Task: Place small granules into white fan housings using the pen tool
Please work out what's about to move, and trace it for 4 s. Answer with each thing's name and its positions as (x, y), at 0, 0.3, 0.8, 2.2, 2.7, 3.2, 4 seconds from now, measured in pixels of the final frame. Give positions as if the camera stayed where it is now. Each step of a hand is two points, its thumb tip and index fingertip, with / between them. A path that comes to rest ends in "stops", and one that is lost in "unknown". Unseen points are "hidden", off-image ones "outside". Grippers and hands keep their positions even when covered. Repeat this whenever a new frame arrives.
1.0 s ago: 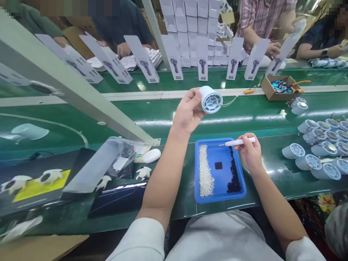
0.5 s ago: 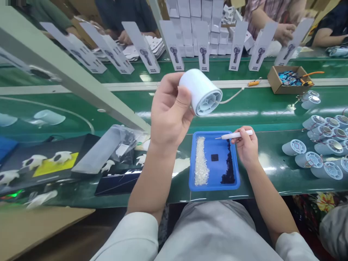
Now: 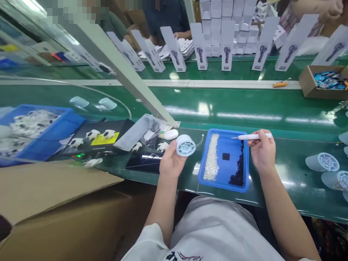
pale blue-white fan housing: (185, 146) (182, 144) (161, 149) outside (312, 197) (289, 174) (307, 182)
white pen tool: (253, 136) (253, 136) (271, 126) (256, 159) stops
white fan impeller: hidden hidden hidden hidden (205, 192) (184, 187) (172, 194)
left hand: (176, 140)/(179, 138) (172, 142)/(173, 140) (151, 147)/(149, 147) (211, 162)/(221, 166) (202, 161)/(208, 171) (181, 157)/(186, 170) (173, 167)/(174, 180)
right hand: (260, 130)/(260, 134) (258, 130)/(260, 133) (275, 130)/(276, 134) (214, 194)/(216, 180) unknown

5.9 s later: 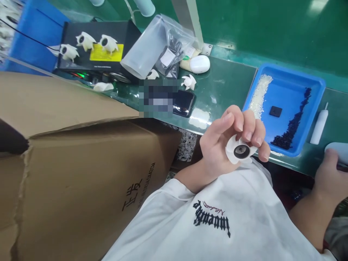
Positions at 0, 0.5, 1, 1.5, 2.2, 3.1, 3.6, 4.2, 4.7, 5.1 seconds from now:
pale blue-white fan housing: hidden hidden (339, 152) (337, 152) (338, 152) outside (301, 179) (290, 178) (281, 177) (283, 178)
white fan impeller: (241, 150) (240, 149) (241, 149) (241, 148) (245, 150) (251, 157) (261, 160) (259, 178) (254, 170) (254, 171)
left hand: (218, 92)/(232, 131) (220, 91)/(237, 126) (219, 90)/(235, 129) (225, 86)/(237, 130) (245, 104)/(235, 137) (267, 128)/(242, 149) (284, 165)/(266, 172) (286, 200)/(293, 190) (283, 206)/(288, 192) (290, 211)/(283, 191)

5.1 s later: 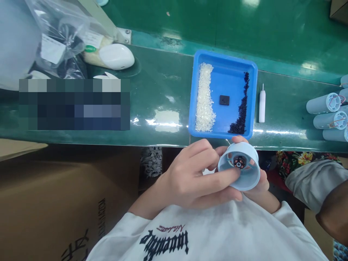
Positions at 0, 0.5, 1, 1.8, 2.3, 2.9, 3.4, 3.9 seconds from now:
pale blue-white fan housing: (239, 166) (240, 167) (243, 166) (250, 164) (256, 157) (255, 150) (261, 145) (247, 130)
white fan impeller: (209, 172) hidden hidden hidden hidden hidden (198, 137) (195, 125)
left hand: (244, 203)/(238, 181) (246, 201)/(237, 176) (252, 201)/(242, 169) (253, 198)/(245, 176) (246, 177)/(249, 169) (236, 159)/(245, 155) (190, 95)/(191, 123) (183, 73)/(198, 102)
right hand: (262, 171)/(226, 139) (263, 172)/(225, 140) (265, 171)/(228, 139) (273, 165)/(231, 140) (272, 153)/(230, 139) (266, 144)/(228, 140) (281, 141)/(235, 129) (244, 148)/(258, 112)

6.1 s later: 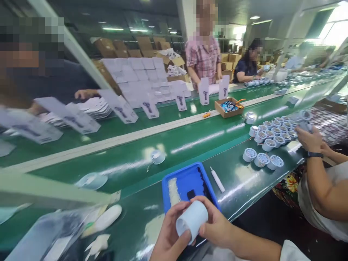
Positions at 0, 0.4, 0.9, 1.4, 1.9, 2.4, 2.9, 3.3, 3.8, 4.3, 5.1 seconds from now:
pale blue-white fan housing: (192, 220) (185, 220) (183, 225) (179, 217) (180, 214) (176, 213) (123, 212) (122, 217) stops
white pen tool: (217, 181) (217, 181) (217, 181) (217, 181) (217, 181) (217, 181) (216, 175) (216, 164) (210, 159) (197, 158) (188, 171)
white fan impeller: hidden (192, 218) (187, 223) (185, 215) (186, 213) (179, 211) (147, 214) (123, 216) stops
pale blue-white fan housing: (158, 157) (158, 157) (158, 157) (158, 157) (158, 157) (158, 157) (158, 157) (176, 144) (163, 138) (144, 135) (77, 146)
left hand: (190, 224)/(184, 207) (187, 212)/(191, 205) (199, 226)/(192, 200) (184, 215)/(191, 199) (185, 210)/(188, 199) (182, 212)/(178, 199) (147, 201)/(138, 194) (189, 148)/(187, 141) (176, 133)/(178, 139) (174, 135)/(174, 138) (150, 142)/(157, 162)
right hand: (198, 244)/(190, 206) (203, 216)/(190, 205) (196, 204)/(191, 211) (231, 186)/(211, 204) (215, 199)/(203, 213) (219, 189)/(215, 202) (217, 180)/(219, 180) (217, 167)/(220, 172) (210, 163)/(211, 160) (197, 160)/(197, 158) (187, 174)/(180, 180)

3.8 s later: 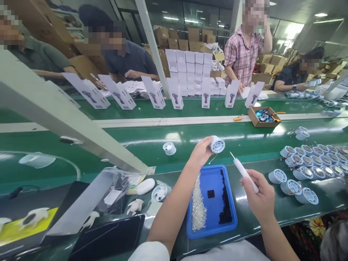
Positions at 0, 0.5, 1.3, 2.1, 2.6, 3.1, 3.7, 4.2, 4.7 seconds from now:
white pen tool: (245, 174) (232, 168) (222, 178) (224, 170) (226, 166) (219, 178) (213, 180) (232, 171) (227, 173)
pale blue-white fan housing: (216, 145) (210, 142) (191, 154) (171, 172) (206, 157) (205, 152) (204, 156) stops
pale blue-white fan housing: (170, 149) (170, 149) (170, 149) (170, 149) (170, 149) (170, 149) (187, 150) (180, 143) (184, 148)
left hand: (215, 137)/(213, 141) (216, 139)/(213, 141) (205, 145)/(203, 163) (210, 145)/(200, 166) (228, 151)/(221, 148) (213, 156)/(213, 148) (199, 146)/(200, 147) (189, 135)/(187, 137) (194, 132)/(192, 136)
right hand: (244, 178)/(243, 174) (231, 170)/(229, 167) (221, 181)/(211, 182) (215, 187)/(208, 190) (223, 171)/(218, 174) (214, 180)/(217, 178) (208, 181)/(211, 181) (228, 169)/(231, 169) (223, 173)/(225, 172)

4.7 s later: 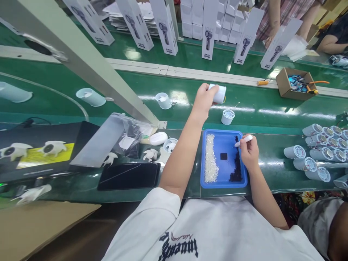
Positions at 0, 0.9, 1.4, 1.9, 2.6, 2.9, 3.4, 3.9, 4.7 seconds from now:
white pen tool: (244, 141) (241, 144) (255, 139) (255, 138) (246, 143) hidden hidden hidden (242, 140)
pale blue-white fan housing: (217, 94) (234, 99) (247, 112) (249, 116) (267, 127) (275, 133) (270, 133) (292, 144) (230, 111)
left hand: (216, 87)/(213, 91) (231, 86)/(225, 95) (243, 107)/(239, 109) (246, 113)/(242, 115) (265, 110)/(244, 127) (271, 120)/(250, 136) (269, 120)/(251, 137) (299, 125)/(268, 147) (240, 113)/(229, 107)
right hand: (241, 139)/(242, 140) (235, 143)/(236, 143) (255, 143)/(257, 140) (256, 143)/(257, 138) (243, 145)/(234, 145) (245, 149)/(238, 154) (250, 152)/(243, 160) unknown

